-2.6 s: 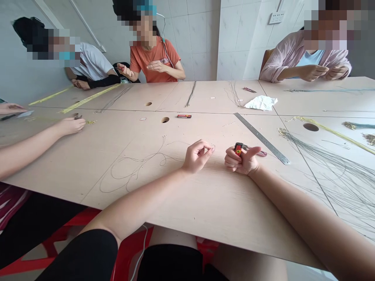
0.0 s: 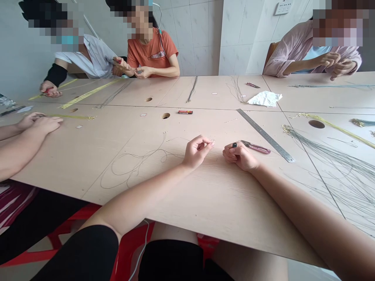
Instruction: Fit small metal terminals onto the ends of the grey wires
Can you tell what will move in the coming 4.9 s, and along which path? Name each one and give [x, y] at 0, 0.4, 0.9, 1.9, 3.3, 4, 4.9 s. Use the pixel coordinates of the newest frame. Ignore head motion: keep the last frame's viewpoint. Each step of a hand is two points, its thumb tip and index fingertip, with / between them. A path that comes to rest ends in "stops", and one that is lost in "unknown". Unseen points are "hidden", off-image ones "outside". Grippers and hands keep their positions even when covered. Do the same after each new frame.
left hand: [216, 144]/[210, 149] [216, 143]/[211, 147] [219, 145]/[213, 150] [221, 140]/[215, 148] [223, 142]/[217, 150] stops
right hand: [227, 153]/[237, 158] [230, 150]/[237, 158] [226, 149]/[232, 158] [224, 147]/[229, 156] stops

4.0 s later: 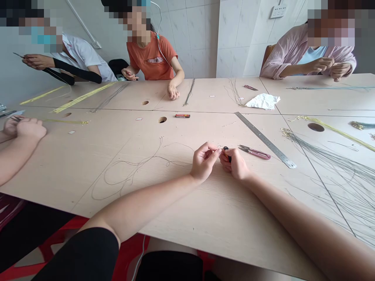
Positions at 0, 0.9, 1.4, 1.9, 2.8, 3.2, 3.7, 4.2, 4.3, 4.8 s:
pink thread snips: [255, 152] [255, 152] [255, 152] [255, 152] [252, 142] [232, 155] stops
left hand: [224, 150]/[218, 156] [223, 150]/[218, 157] [213, 145]/[210, 150] [212, 143]/[208, 149] [216, 146]/[213, 151] [223, 153]/[219, 155] stops
right hand: [222, 153]/[230, 161] [222, 151]/[229, 160] [220, 152]/[228, 154] [242, 146]/[238, 140] [251, 138]/[249, 142] [229, 156]/[225, 150] [228, 157]/[226, 156] stops

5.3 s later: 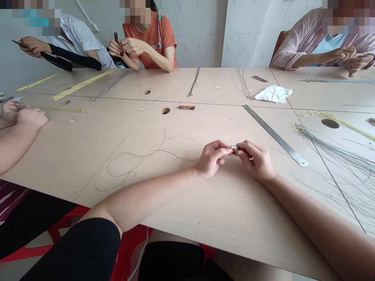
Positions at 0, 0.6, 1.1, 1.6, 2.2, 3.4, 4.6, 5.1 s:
pink thread snips: [243, 151] [243, 151] [242, 152] [242, 152] [245, 150] [259, 143] stops
left hand: [233, 150]/[229, 152] [231, 150]/[227, 152] [231, 152]/[227, 154] [231, 152]/[227, 154] [230, 149]/[225, 152] [231, 150]/[226, 156] [228, 144]/[223, 151] [227, 143]/[222, 150]
right hand: [237, 149]/[235, 152] [237, 150]/[235, 151] [236, 153]/[235, 154] [236, 152]/[236, 154] [239, 148]/[239, 153] [234, 148]/[232, 146] [229, 150]/[233, 149] [239, 140]/[234, 145]

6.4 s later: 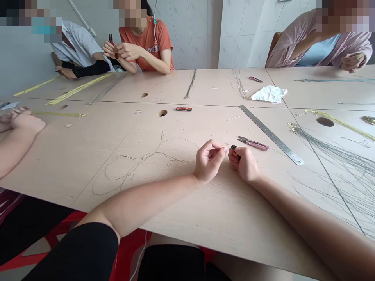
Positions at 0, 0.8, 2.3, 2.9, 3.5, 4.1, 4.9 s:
red and black lighter: [236, 154] [236, 154] [241, 144] [234, 147] stops
thin grey wire: [165, 155] [166, 155] [166, 155] [164, 155] [165, 155] [165, 155] [217, 155]
left hand: [229, 148]/[222, 155] [230, 149]/[222, 156] [225, 146]/[218, 153] [221, 142]/[214, 149] [223, 147]/[219, 154] [220, 147]/[222, 151] [228, 157]/[222, 146]
right hand: [231, 151]/[240, 160] [231, 148]/[239, 160] [231, 142]/[236, 140] [229, 149]/[230, 147] [230, 145]/[225, 146] [231, 145]/[228, 148] [343, 80]/[327, 88]

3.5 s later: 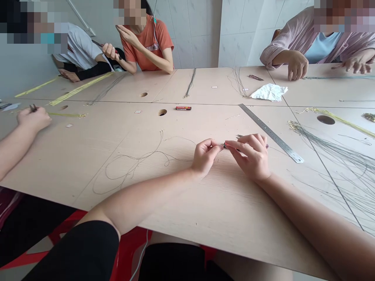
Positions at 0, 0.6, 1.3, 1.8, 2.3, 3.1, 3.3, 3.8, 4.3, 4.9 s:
thin grey wire: [164, 154] [165, 154] [216, 154] [217, 147] hidden hidden hidden hidden hidden hidden
thin grey wire: hidden hidden hidden hidden hidden [189, 160] [189, 160] [189, 160] [190, 162] [205, 180]
left hand: [222, 146]/[218, 152] [220, 146]/[221, 150] [227, 155]/[221, 145] [223, 151]/[218, 144] [223, 151]/[217, 143] [235, 184]/[243, 184] [241, 209]/[246, 212] [249, 246]/[246, 245] [250, 241]/[246, 239] [227, 154]/[221, 155]
right hand: [229, 144]/[225, 145] [230, 144]/[227, 147] [342, 76]/[327, 85] unknown

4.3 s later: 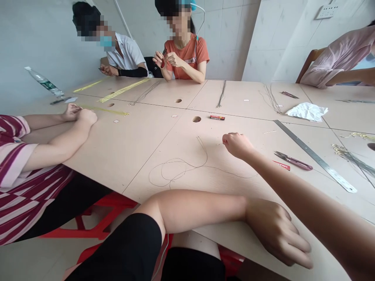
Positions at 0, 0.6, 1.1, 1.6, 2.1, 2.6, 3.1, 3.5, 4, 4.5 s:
thin grey wire: [217, 169] [238, 189] [242, 193] [241, 191] [243, 197] stops
left hand: [300, 264]/[289, 261] [274, 168]/[265, 168] [270, 158]/[264, 154] [266, 158]/[263, 161] [268, 165]/[264, 169] [268, 170]/[265, 172] [269, 168]/[266, 171] [271, 169]/[266, 170] [271, 166]/[266, 166] [270, 156]/[265, 166]
right hand: [228, 143]/[224, 147] [275, 154]/[274, 158] [279, 157]/[278, 160] [276, 157]/[272, 160] [274, 164]/[274, 168] [272, 168]/[274, 173] [273, 166]/[274, 172] [275, 164]/[274, 168] [274, 161]/[273, 165] [277, 160]/[274, 166]

